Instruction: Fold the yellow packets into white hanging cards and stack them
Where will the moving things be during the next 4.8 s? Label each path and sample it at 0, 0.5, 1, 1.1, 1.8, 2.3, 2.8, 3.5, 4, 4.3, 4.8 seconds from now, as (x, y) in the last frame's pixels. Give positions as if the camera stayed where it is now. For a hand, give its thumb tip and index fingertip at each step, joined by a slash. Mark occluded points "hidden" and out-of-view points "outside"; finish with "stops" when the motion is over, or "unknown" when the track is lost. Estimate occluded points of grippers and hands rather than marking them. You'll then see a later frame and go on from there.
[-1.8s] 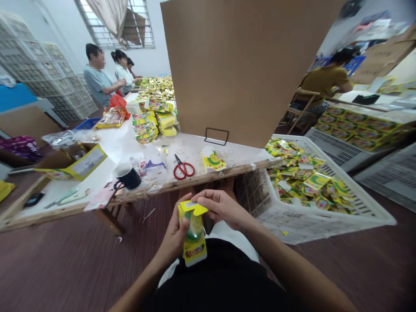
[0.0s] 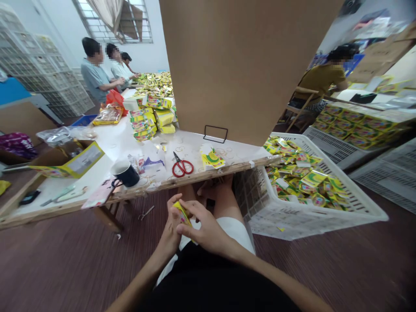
yellow packet card: (185, 218) (221, 195) hidden hidden hidden hidden hidden hidden hidden hidden hidden
yellow packet card: (213, 158) (213, 158) (213, 158) (213, 158) (212, 159) (191, 196) (186, 207) (186, 204) (196, 220) stops
left hand: (172, 205)/(181, 196) (198, 213)/(186, 193) (206, 218)/(197, 202) (207, 219)/(203, 207) (198, 221)/(200, 212) (182, 205)/(184, 195) (186, 208)/(188, 195) (186, 208)/(181, 195) (192, 218)/(190, 202) (193, 218)/(190, 199) (192, 217)/(188, 197)
right hand: (179, 226)/(177, 203) (225, 190)/(221, 181) (318, 185)/(320, 187) (296, 184)/(297, 187) (212, 158)/(218, 157) (198, 189)/(200, 189) (193, 204)/(192, 201) (193, 206)/(195, 206) (199, 202)/(197, 207) (202, 197)/(195, 193) (193, 211)/(193, 196)

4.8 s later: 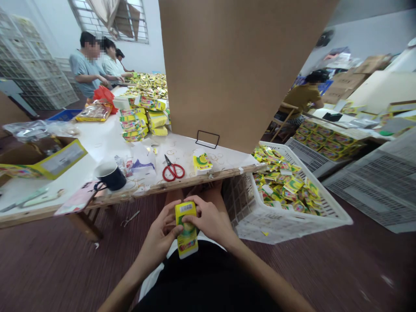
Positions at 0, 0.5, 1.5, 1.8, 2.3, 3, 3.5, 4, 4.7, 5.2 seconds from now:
yellow packet card: (203, 160) (203, 160) (203, 160) (203, 160) (202, 161) (164, 214) (167, 213) (179, 222) stops
left hand: (184, 224)/(181, 203) (184, 224)/(182, 203) (188, 221)/(186, 210) (186, 222)/(186, 213) (184, 224)/(187, 216) (165, 217)/(170, 199) (167, 210)/(169, 202) (177, 222)/(172, 203) (180, 222)/(178, 202) (180, 222)/(176, 202)

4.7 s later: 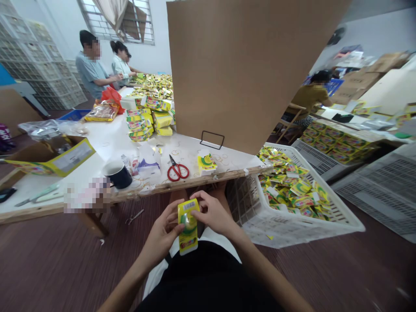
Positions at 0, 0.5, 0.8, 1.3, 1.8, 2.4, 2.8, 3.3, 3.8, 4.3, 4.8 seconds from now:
yellow packet card: (188, 225) (186, 225) (186, 225) (186, 225) (186, 223) (189, 227) (189, 227) (191, 228) (216, 199) hidden hidden
left hand: (186, 222)/(183, 202) (186, 222)/(182, 202) (186, 224)/(182, 203) (186, 222)/(181, 202) (183, 220)/(179, 200) (186, 224)/(182, 202) (187, 222)/(183, 201) (189, 225)/(184, 205) (185, 213)/(181, 198) (196, 221)/(193, 212) (191, 221)/(191, 214)
right hand: (192, 214)/(189, 202) (189, 215)/(190, 201) (189, 216)/(190, 201) (188, 215)/(187, 201) (193, 208)/(190, 197) (193, 210)/(188, 202) (193, 209)/(189, 200) (193, 211)/(192, 205) (230, 189)/(229, 188) (266, 185)/(265, 185) (210, 162)/(214, 162)

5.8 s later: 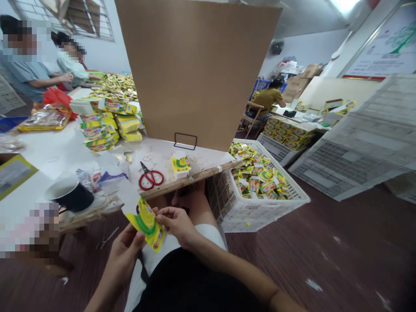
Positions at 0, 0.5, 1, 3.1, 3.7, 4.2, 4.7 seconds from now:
yellow packet card: (147, 223) (147, 215) (164, 235) (241, 168) hidden hidden hidden
left hand: (145, 228)/(148, 212) (150, 224)/(133, 209) (160, 235)/(149, 212) (164, 236)/(158, 213) (163, 245)/(166, 228) (159, 241)/(164, 227) (160, 240)/(164, 228)
right hand: (157, 217)/(158, 216) (156, 224)/(161, 217) (166, 213)/(163, 214) (247, 167)/(251, 162) (191, 170)/(194, 167) (185, 170)/(189, 168) (184, 169)/(188, 172)

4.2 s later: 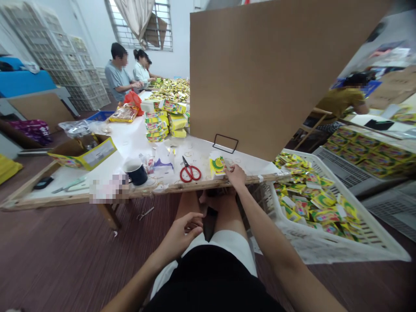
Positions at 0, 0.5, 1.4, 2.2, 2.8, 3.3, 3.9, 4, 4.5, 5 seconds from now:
yellow packet card: (218, 165) (222, 161) (193, 202) (189, 205) (185, 208) (186, 208) (196, 209) (195, 209) (202, 224) (198, 224)
left hand: (202, 228)/(205, 217) (203, 227)/(205, 218) (187, 206)/(192, 203) (189, 207)/(185, 198) (177, 204)/(187, 197) (183, 205)/(188, 198) (194, 213)/(188, 198) (194, 214)/(184, 193) (200, 223)/(193, 198) (198, 221)/(196, 202)
right hand: (225, 170)/(229, 169) (226, 168)/(229, 173) (205, 211)/(205, 215) unknown

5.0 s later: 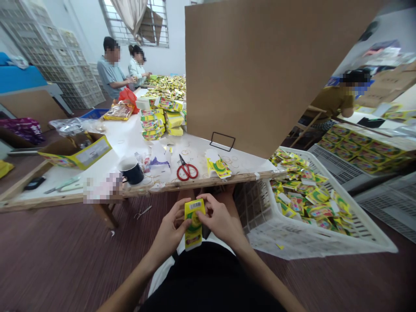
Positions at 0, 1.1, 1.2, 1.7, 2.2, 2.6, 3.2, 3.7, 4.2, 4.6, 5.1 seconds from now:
yellow packet card: (220, 166) (220, 166) (220, 166) (199, 191) (185, 211) (184, 201) (197, 221) (193, 218) (192, 219) (204, 223) hidden
left hand: (194, 219)/(192, 201) (198, 220)/(195, 203) (193, 218)/(190, 202) (184, 207)/(186, 193) (182, 211)/(186, 197) (182, 206)/(173, 194) (194, 221)/(189, 200) (190, 215)/(189, 198) (191, 218)/(189, 199) (199, 220)/(196, 203) (201, 220)/(201, 208)
right hand: (198, 213)/(196, 200) (241, 168)/(245, 167) (229, 164)/(233, 166) (210, 193)/(208, 188) (193, 211)/(191, 209) (191, 209)/(195, 214) (200, 203)/(198, 210) (196, 211)/(194, 196) (195, 211)/(194, 197) (199, 207)/(195, 201) (271, 177)/(267, 179)

